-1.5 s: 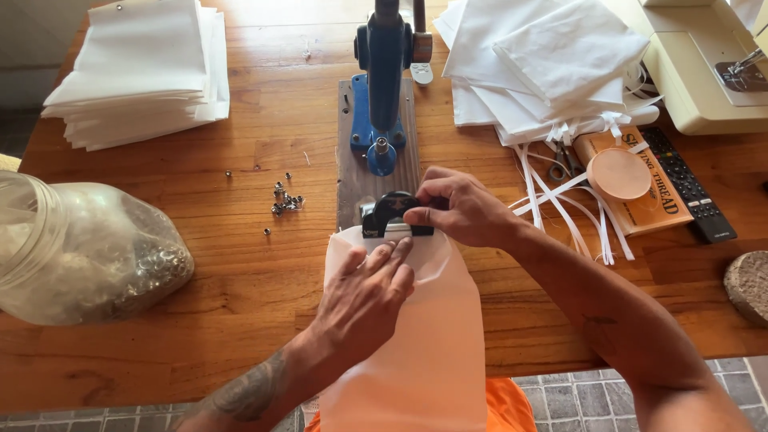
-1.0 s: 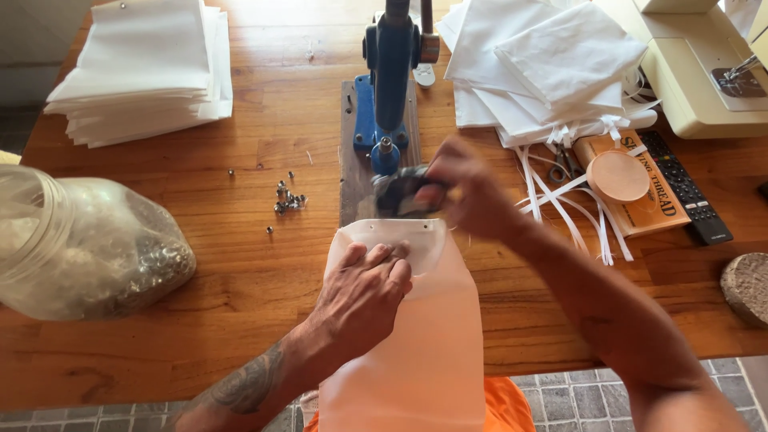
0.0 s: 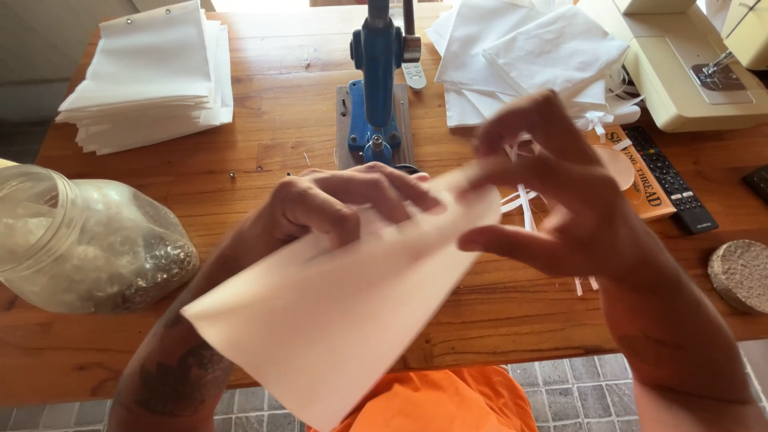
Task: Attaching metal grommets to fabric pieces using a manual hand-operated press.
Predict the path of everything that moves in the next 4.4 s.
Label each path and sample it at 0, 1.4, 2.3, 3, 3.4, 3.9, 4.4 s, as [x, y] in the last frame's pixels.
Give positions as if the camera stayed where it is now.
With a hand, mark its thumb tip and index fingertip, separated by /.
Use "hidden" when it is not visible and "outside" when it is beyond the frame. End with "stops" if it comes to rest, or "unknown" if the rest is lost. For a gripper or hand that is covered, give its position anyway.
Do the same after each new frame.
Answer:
white fabric pouch: [342, 300] [393, 307] [398, 303] [405, 302] [406, 303] [398, 302] [391, 293]
black hole punch: [404, 170] [404, 170] [404, 170] [404, 170] [399, 174] [392, 186] [387, 185]
left hand: [351, 316]/[358, 272] [366, 225]/[369, 217] [368, 240]/[374, 220] [368, 222]/[375, 186] [365, 217]/[372, 191] [356, 214]/[367, 199] [357, 208]/[367, 201]
right hand: [460, 246]/[467, 189] [445, 228]/[438, 224] [445, 238]/[435, 225] [442, 212]/[441, 188] [440, 213]/[428, 180] [429, 212]/[419, 189] [426, 206]/[417, 190]

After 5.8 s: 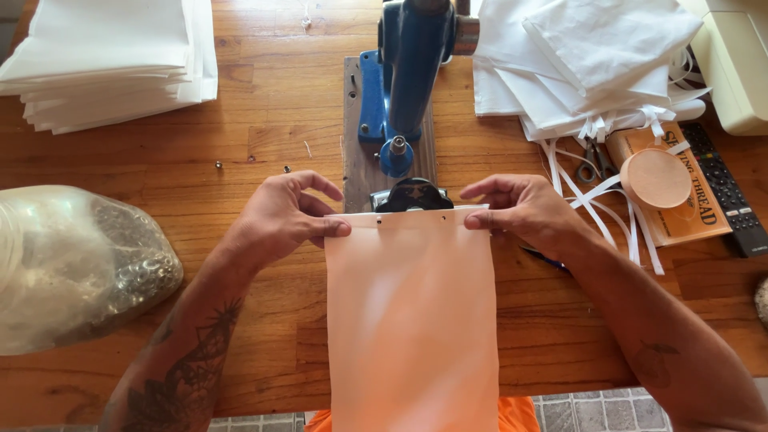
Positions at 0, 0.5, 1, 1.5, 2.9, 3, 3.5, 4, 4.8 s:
white fabric pouch: [412, 324] [411, 319] [414, 317] [413, 316] [416, 321] [414, 322] [402, 333] [399, 329] [407, 339]
black hole punch: [412, 197] [412, 197] [412, 197] [412, 197] [417, 200] [415, 200] [402, 210] stops
left hand: [351, 232]/[341, 201] [351, 233]/[343, 219] [346, 237]/[340, 223] [353, 230]/[362, 236] [371, 212]/[372, 213] [370, 213]/[370, 214] [358, 220]/[356, 221] [358, 220]/[358, 219] [370, 248]/[360, 228]
right hand: [469, 223]/[463, 194] [481, 219]/[481, 215] [485, 220]/[486, 219] [480, 221]/[474, 223] [459, 210]/[460, 209] [459, 211]/[459, 210] [441, 207]/[411, 174] [446, 185]/[401, 193] [422, 218]/[418, 183]

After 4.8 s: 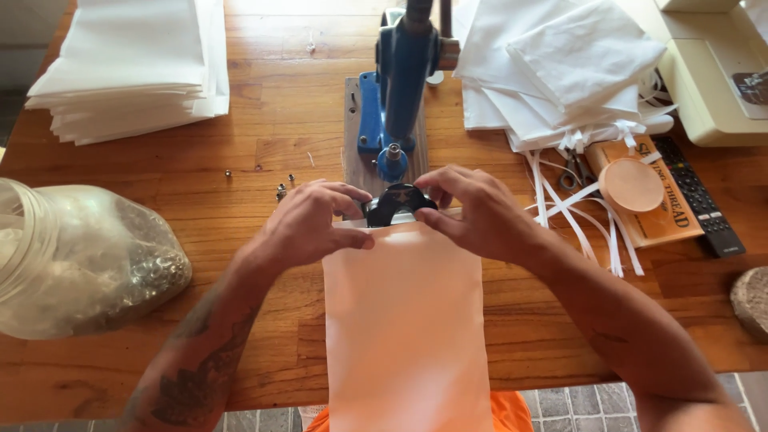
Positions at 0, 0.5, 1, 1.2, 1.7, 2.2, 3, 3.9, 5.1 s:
white fabric pouch: [406, 329] [411, 344] [407, 349] [406, 339] [407, 355] [400, 358] [365, 360] [362, 351] [371, 338]
black hole punch: [398, 205] [405, 212] [432, 204] [447, 196] stops
left hand: [371, 244]/[362, 227] [365, 275]/[360, 249] [370, 269]/[370, 247] [367, 253]/[363, 227] [368, 251]/[377, 229] [404, 257]/[392, 242] [375, 321]/[373, 306] [380, 292]/[371, 283] [372, 242]/[370, 242]
right hand: [419, 217]/[414, 185] [417, 210]/[428, 189] [452, 182]/[457, 175] [470, 219]/[459, 206] [474, 241]/[469, 208] [444, 257]/[441, 248] [383, 228]/[380, 227] [373, 192]/[367, 188] [409, 205]/[405, 201]

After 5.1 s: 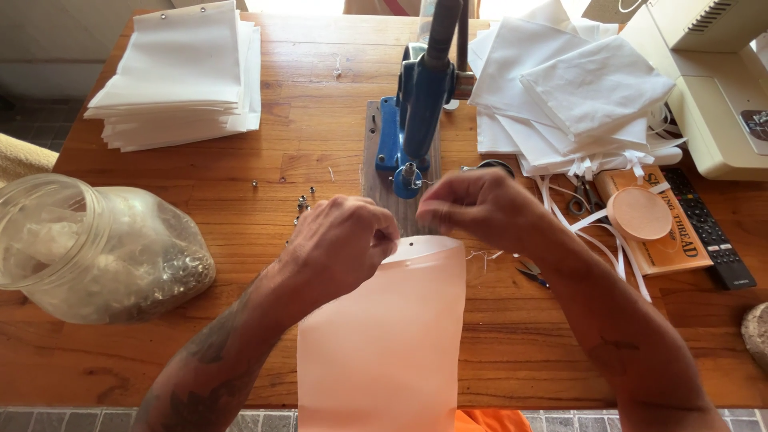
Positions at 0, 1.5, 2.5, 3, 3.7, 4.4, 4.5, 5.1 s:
white fabric pouch: [382, 338] [387, 284] [380, 273] [380, 271] [383, 277] [391, 282] stops
press lever with blue grip: [463, 32] [463, 32] outside [558, 1] [549, 120] [667, 314] [710, 340] hidden
left hand: [387, 249]/[385, 249] [395, 166]/[410, 158] [413, 170]/[410, 166] [409, 166]/[410, 160] [407, 183]/[405, 158] [410, 182]/[408, 162] [409, 182]/[408, 162] [410, 181]/[397, 158]
right hand: [422, 215]/[419, 211] [425, 166]/[423, 172] outside outside [703, 198]/[581, 134] [637, 293]/[553, 218] [638, 296]/[550, 215] [690, 40]/[602, 59]

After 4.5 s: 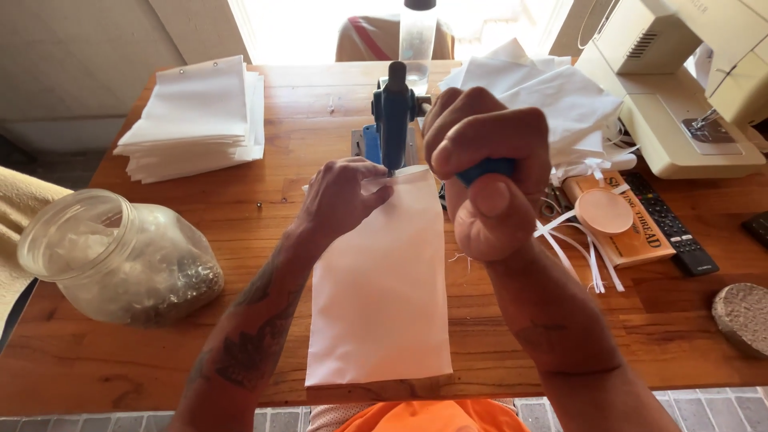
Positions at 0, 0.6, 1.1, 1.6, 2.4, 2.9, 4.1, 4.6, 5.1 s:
white fabric pouch: [379, 278] [378, 278] [374, 276] [383, 301] [395, 338] [400, 331] [409, 308] [416, 288] [410, 287]
press lever with blue grip: [474, 156] [439, 62] [408, 23] [413, 58] stops
left hand: [391, 188]/[389, 172] [392, 188]/[379, 169] [386, 186]/[379, 188] [400, 209]/[396, 211] [309, 205]/[311, 199] [384, 176]/[387, 171] [385, 229]/[381, 224] [388, 187]/[390, 174] [380, 171]/[388, 168]
right hand: [486, 179]/[451, 153] [486, 34]/[465, 54] [419, 8]/outside [411, 218]/[406, 211] [422, 262]/[419, 265] [422, 255]/[422, 259] [445, 212]/[440, 213] [413, 187]/[410, 187] [403, 170]/[401, 177]

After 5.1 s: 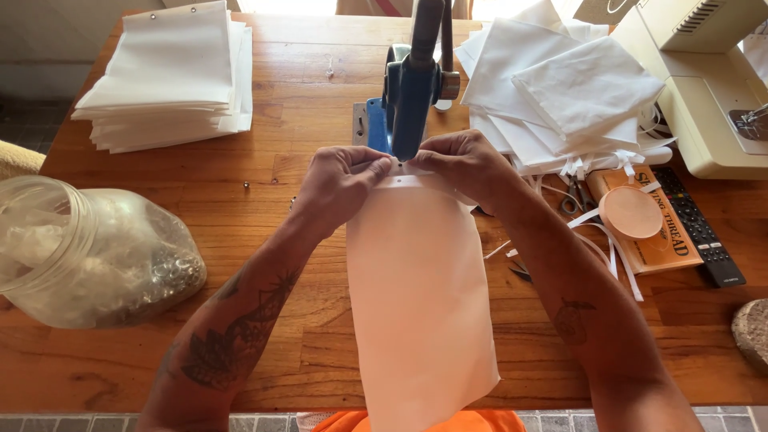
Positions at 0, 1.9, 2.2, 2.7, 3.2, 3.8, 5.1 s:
white fabric pouch: [420, 298] [426, 277] [430, 278] [429, 285] [430, 275] [433, 347] [453, 411]
press lever with blue grip: [448, 32] outside [543, 28] [487, 131] [505, 43] [427, 33] [427, 33]
left hand: [392, 164]/[401, 160] [397, 172]/[400, 161] [397, 169]/[396, 141] [399, 191]/[392, 136] [392, 184]/[394, 175] [396, 250]/[399, 252] [295, 172]/[312, 166]
right hand: [417, 162]/[415, 170] outside outside [681, 316]/[555, 262] [609, 85]/[583, 86] [477, 73]/[466, 107] [471, 385]/[426, 344]

